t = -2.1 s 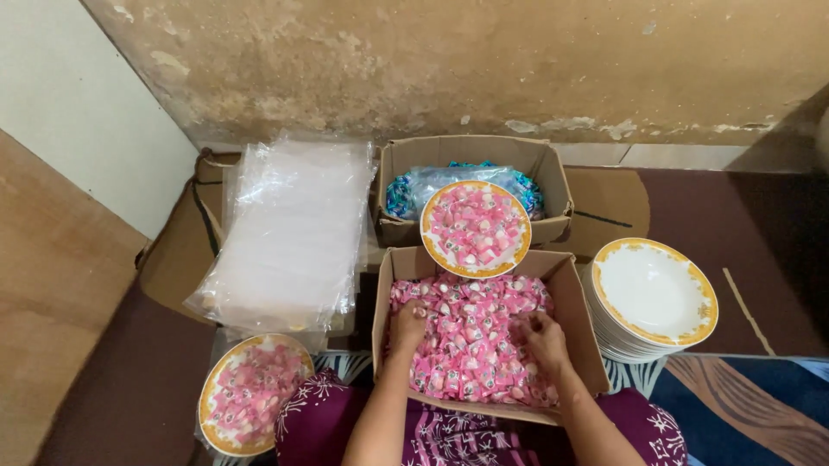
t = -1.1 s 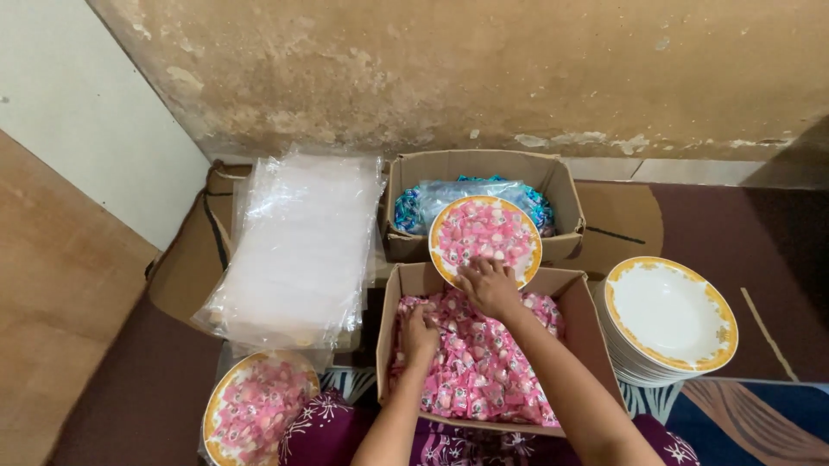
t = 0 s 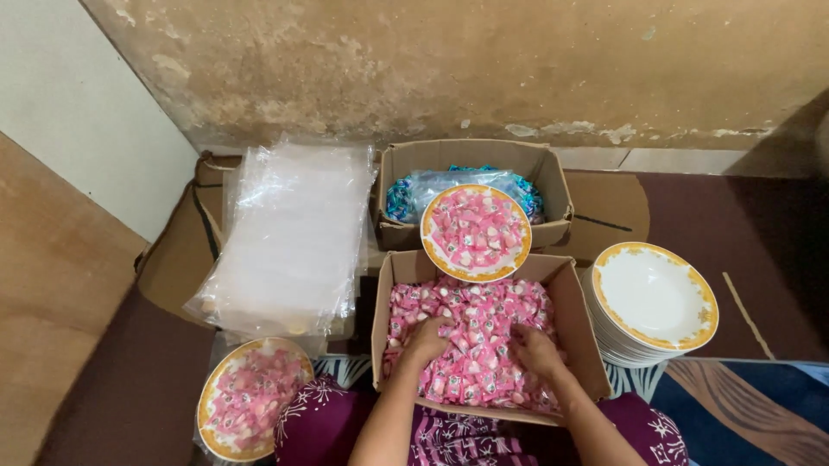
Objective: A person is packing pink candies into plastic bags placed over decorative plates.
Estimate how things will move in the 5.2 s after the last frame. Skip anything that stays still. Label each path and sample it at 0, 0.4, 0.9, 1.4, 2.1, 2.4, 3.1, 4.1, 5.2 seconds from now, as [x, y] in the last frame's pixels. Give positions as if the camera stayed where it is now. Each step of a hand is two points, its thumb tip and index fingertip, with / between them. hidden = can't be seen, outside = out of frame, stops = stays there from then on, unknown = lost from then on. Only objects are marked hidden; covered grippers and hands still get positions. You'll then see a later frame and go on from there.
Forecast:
left hand: [444, 343]/[456, 327] [423, 318]/[426, 312] [421, 323]/[414, 306] [425, 299]/[421, 281] [435, 341]/[441, 320] [431, 335]/[438, 327] [438, 283]/[431, 270] [432, 325]/[428, 315] [432, 340]/[437, 323]
right hand: [506, 348]/[504, 334] [531, 331]/[534, 325] [517, 363]/[515, 342] [536, 303]/[542, 287] [503, 351]/[502, 328] [505, 344]/[505, 335] [536, 289]/[539, 280] [522, 321]/[519, 316] [513, 344]/[511, 328]

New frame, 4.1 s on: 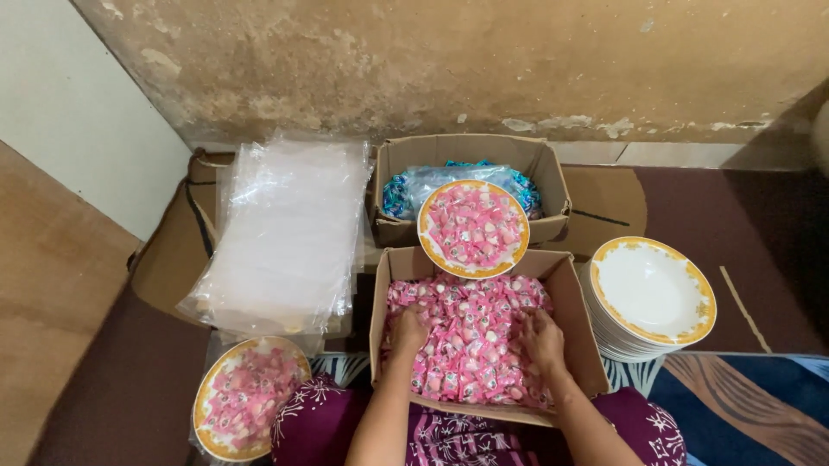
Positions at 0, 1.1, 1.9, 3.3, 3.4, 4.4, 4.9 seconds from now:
left hand: [430, 323]/[426, 312] [430, 338]/[434, 321] [405, 300]/[411, 292] [414, 306]/[420, 301] [414, 307]/[420, 301] [433, 338]/[437, 328] [399, 299]/[404, 291]
right hand: [520, 318]/[517, 313] [511, 341]/[509, 325] [539, 296]/[538, 292] [458, 253]/[459, 237] [460, 258]/[459, 246] [511, 345]/[509, 340] [527, 316]/[530, 311]

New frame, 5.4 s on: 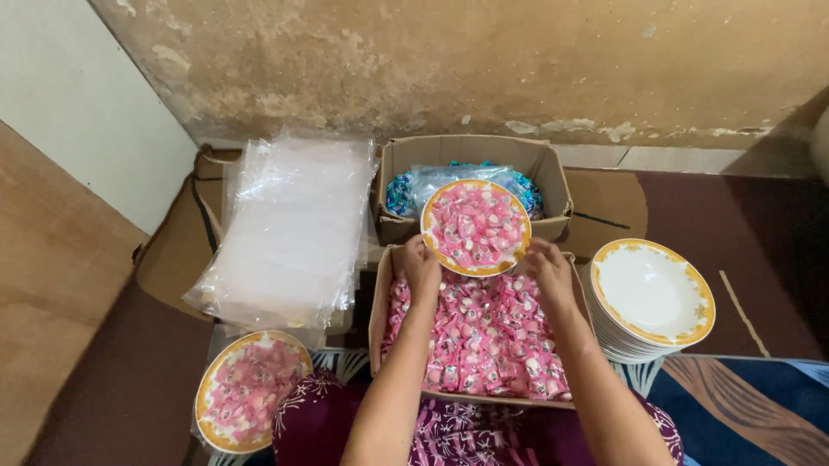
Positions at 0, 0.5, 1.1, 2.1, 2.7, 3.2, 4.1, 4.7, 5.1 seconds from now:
gold-rimmed plate of pink candies: [475, 228] [475, 228] [475, 228] [475, 228] [475, 228] [469, 220] [486, 228] [485, 222] [493, 225]
clear plastic bag: [465, 194] [465, 194] [465, 194] [465, 194] [465, 194] [465, 194] [478, 218] [496, 258] [502, 269]
left hand: [432, 252]/[426, 236] [439, 326]/[444, 322] [443, 250]/[442, 238] [427, 299]/[422, 297] [427, 244]/[424, 228] [411, 232]/[409, 219] [441, 257]/[438, 252] [446, 313]/[449, 306] [441, 336]/[444, 320]
right hand: [526, 250]/[529, 240] [507, 328]/[504, 319] [512, 254]/[513, 247] [524, 314]/[520, 304] [474, 250]/[467, 233] [517, 241]/[535, 226] [514, 263]/[523, 259] [505, 259]/[511, 253] [504, 261]/[504, 253]

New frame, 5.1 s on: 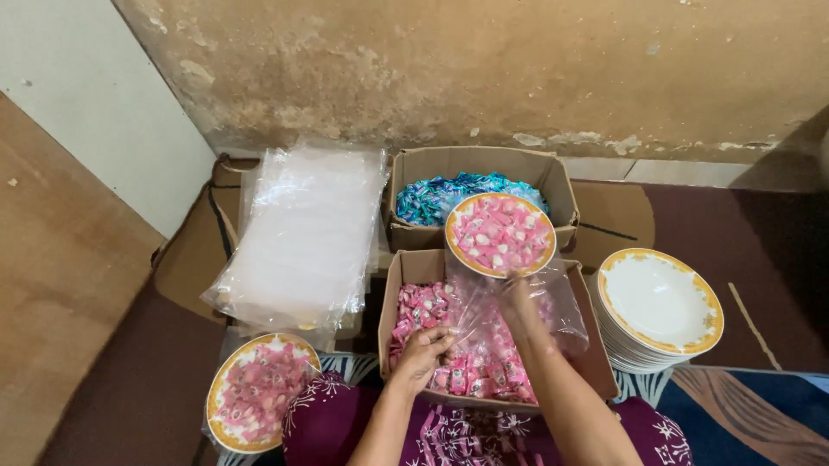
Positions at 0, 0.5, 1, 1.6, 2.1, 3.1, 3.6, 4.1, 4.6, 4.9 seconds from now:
gold-rimmed plate of pink candies: [500, 236] [496, 237] [496, 237] [494, 236] [493, 243] [511, 256] [475, 298] [303, 340] [188, 447] [236, 414]
clear plastic bag: [508, 278] [503, 279] [501, 277] [493, 264] [492, 260] [511, 256] [478, 294] [309, 336] [185, 442] [239, 406]
left hand: [449, 342]/[452, 327] [462, 313]/[457, 297] [439, 285]/[432, 270] [449, 286]/[450, 279] [459, 265]/[455, 270] [452, 325]/[449, 327] [423, 332]/[426, 308] [228, 409]/[236, 371] outside [196, 449]/[203, 439]
right hand: [510, 270]/[510, 263] [515, 294]/[521, 276] [597, 292]/[593, 283] [530, 285]/[533, 278] [522, 272]/[526, 279] [561, 302]/[565, 272] [548, 312]/[534, 289] [354, 334]/[353, 321] [230, 432]/[241, 421] [254, 400]/[273, 381]

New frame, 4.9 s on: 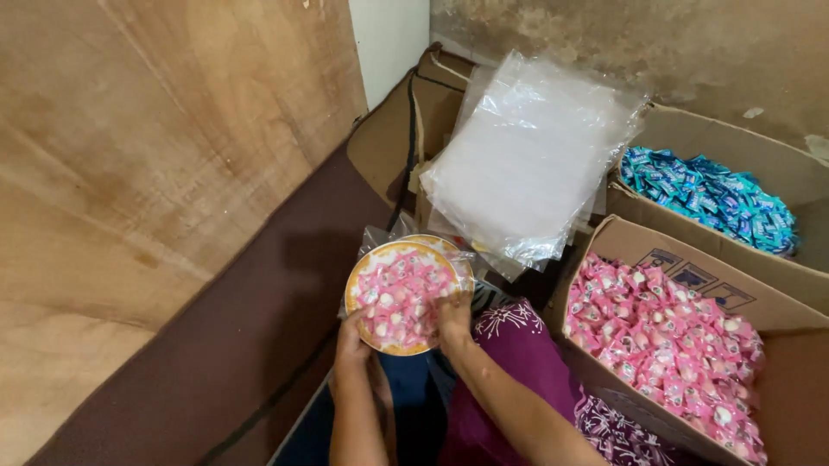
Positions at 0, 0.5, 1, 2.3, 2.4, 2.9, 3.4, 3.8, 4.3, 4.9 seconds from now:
gold-rimmed plate of pink candies: [403, 298] [420, 281] [418, 283] stops
clear plastic bag: [405, 293] [420, 278] [414, 280] stops
clear plastic bag: hidden hidden [533, 153] outside outside [814, 255] outside outside outside outside
left hand: [368, 309]/[369, 303] [392, 280]/[367, 275] [423, 248]/[410, 225] [762, 242]/[739, 239] [754, 249]/[727, 243] [694, 298]/[691, 276] [704, 319]/[709, 281] [696, 287]/[708, 283] [727, 291]/[732, 299] [773, 274]/[805, 272]
right hand: [439, 298]/[454, 289] [431, 301]/[460, 280] [518, 245]/[526, 220] outside outside outside outside outside outside outside

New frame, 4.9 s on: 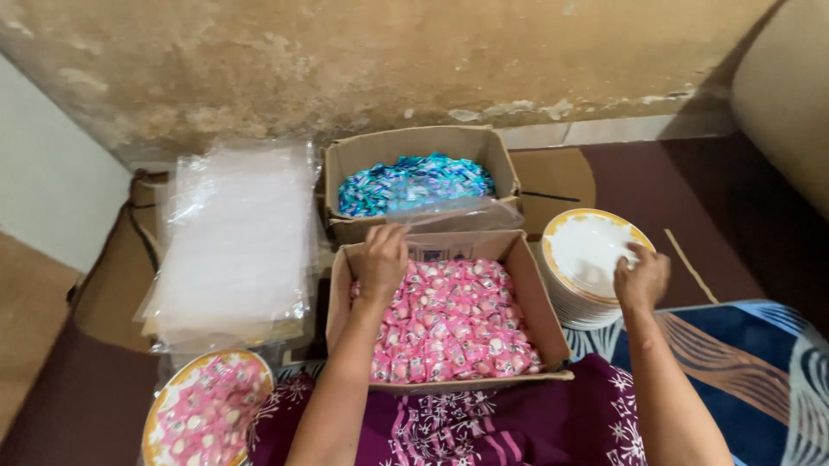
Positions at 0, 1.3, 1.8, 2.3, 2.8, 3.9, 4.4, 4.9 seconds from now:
clear plastic bag: [447, 207] [436, 216] [429, 216] [414, 204] [392, 162] stops
empty white gold-rimmed plate: [598, 255] [560, 295] [467, 280] [459, 270] [443, 243] [438, 221] stops
left hand: [400, 242]/[411, 230] [401, 240]/[405, 220] [402, 255]/[408, 238] [391, 260]/[396, 242] [381, 245]/[379, 226] [381, 229]/[385, 217] [391, 231]/[391, 219] [408, 220]/[400, 201]
right hand: [621, 261]/[629, 247] [609, 287]/[607, 266] [507, 270]/[509, 245] [497, 260]/[500, 235] [484, 241]/[494, 223] [472, 224]/[489, 206] [470, 220]/[477, 201] [443, 228]/[442, 208]

